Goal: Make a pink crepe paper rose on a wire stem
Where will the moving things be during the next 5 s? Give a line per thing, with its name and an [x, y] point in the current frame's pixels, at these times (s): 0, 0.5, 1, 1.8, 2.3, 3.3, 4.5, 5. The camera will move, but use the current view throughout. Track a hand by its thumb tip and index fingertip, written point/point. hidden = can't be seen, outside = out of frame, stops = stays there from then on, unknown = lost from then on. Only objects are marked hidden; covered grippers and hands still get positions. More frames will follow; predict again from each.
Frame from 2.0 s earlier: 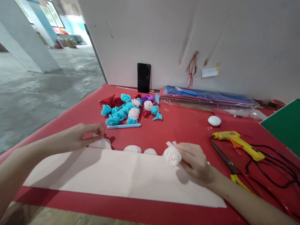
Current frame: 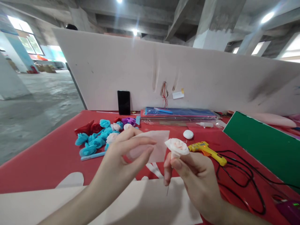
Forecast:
pink crepe paper rose on wire stem: [177, 148] [165, 155] [163, 166] [160, 155] [170, 177] [166, 167] [158, 167] [170, 159]
pink crepe paper petal: [151, 144] [160, 158] [157, 161] [150, 154] [157, 159] [153, 158] [138, 154] [153, 140]
left hand: [151, 146]/[159, 147] [164, 165]/[169, 187] [164, 172]/[168, 188] [163, 160]/[162, 171] [162, 174]/[171, 182] [163, 170]/[165, 174] [134, 146]/[131, 157] [149, 149]/[154, 163]
right hand: [171, 160]/[166, 178] [164, 172]/[160, 190] [158, 177]/[157, 199] [163, 165]/[154, 161] unknown

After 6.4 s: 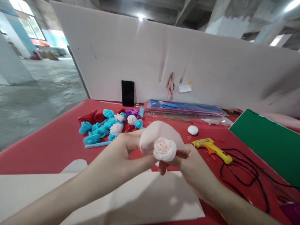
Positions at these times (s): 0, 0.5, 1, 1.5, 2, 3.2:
pink crepe paper rose on wire stem: [165, 149] [163, 145] [165, 140] [166, 145] [164, 143] [163, 146]
pink crepe paper petal: [159, 134] [158, 135] [160, 133] [166, 137] [166, 138] [164, 134]
left hand: [161, 157]/[162, 171] [159, 154]/[156, 166] [154, 159]/[171, 160] [168, 161]/[169, 166] [166, 156]/[166, 164] [167, 157]/[170, 161]
right hand: [157, 157]/[158, 165] [158, 156]/[158, 158] [161, 150]/[158, 160] [164, 155]/[160, 168] [163, 154]/[155, 163] [164, 153]/[159, 163]

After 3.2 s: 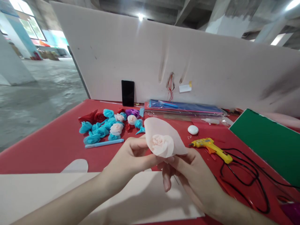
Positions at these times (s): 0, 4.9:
pink crepe paper petal: [164, 134] [178, 159]
left hand: [167, 156]/[170, 160] [158, 157]/[157, 170]

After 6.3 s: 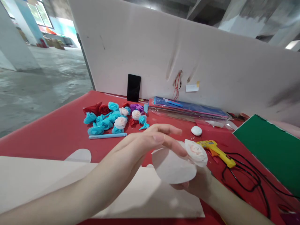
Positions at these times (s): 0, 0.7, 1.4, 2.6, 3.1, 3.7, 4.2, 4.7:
pink crepe paper rose on wire stem: [196, 153] [197, 156] [190, 171] [177, 138] [170, 139] [170, 139] [168, 137] [171, 139]
pink crepe paper petal: [173, 165] [174, 150] [176, 152] [169, 137] [170, 140] [160, 144] [158, 142] [159, 141]
left hand: [161, 136]/[184, 156] [164, 138]/[172, 133] [172, 165]/[201, 169] [175, 149]/[183, 149] [175, 148]/[183, 145] [174, 147]/[181, 147] [171, 143]/[175, 143] [171, 146]/[175, 139]
right hand: [184, 162]/[174, 160] [184, 147]/[179, 170] [180, 159]/[174, 171] [176, 148]/[174, 150] [176, 148]/[193, 156] [175, 147]/[182, 149] [173, 145]/[171, 143] [176, 144]/[175, 146]

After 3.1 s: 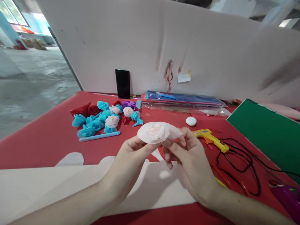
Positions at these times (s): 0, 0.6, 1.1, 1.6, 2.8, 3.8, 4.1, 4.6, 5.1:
pink crepe paper rose on wire stem: [157, 133] [157, 133] [155, 130] [159, 132] [172, 125] [167, 129] [164, 132] [164, 133] [163, 137]
pink crepe paper petal: [157, 133] [147, 139] [145, 136] [146, 136] [152, 133] [155, 121] [152, 122] [151, 119] [145, 124]
left hand: [162, 141]/[171, 137] [162, 140]/[169, 139] [159, 136]/[163, 136] [160, 139]/[164, 131] [156, 136]/[162, 129] [159, 138]/[159, 135] [159, 134]/[157, 139] [160, 136]/[160, 138] [161, 142]/[168, 138]
right hand: [163, 141]/[182, 147] [163, 140]/[169, 142] [160, 138]/[159, 136] [163, 137]/[162, 138] [169, 130]/[171, 131] [163, 136]/[161, 127] [160, 139]/[157, 129] [159, 142]/[157, 128] [162, 143]/[155, 142]

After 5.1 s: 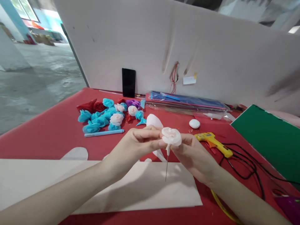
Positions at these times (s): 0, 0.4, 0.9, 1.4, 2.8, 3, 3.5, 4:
pink crepe paper rose on wire stem: [171, 137] [172, 142] [172, 147] [173, 139] [182, 138] [181, 143] [182, 147] [178, 137]
pink crepe paper petal: [154, 124] [146, 128] [142, 128] [156, 122] [157, 122] [159, 123] [172, 135] [172, 128]
left hand: [168, 142]/[176, 139] [168, 146]/[168, 155] [168, 151]/[171, 152] [166, 144]/[174, 141] [156, 121]/[160, 125] [160, 129]/[164, 135] [171, 148]/[189, 151] [172, 146]/[186, 142]
right hand: [171, 144]/[163, 142] [171, 150]/[166, 153] [164, 154]/[156, 156] [166, 146]/[166, 137] [177, 143]/[175, 139] [177, 145]/[175, 148] [173, 146]/[175, 154] [169, 143]/[167, 132]

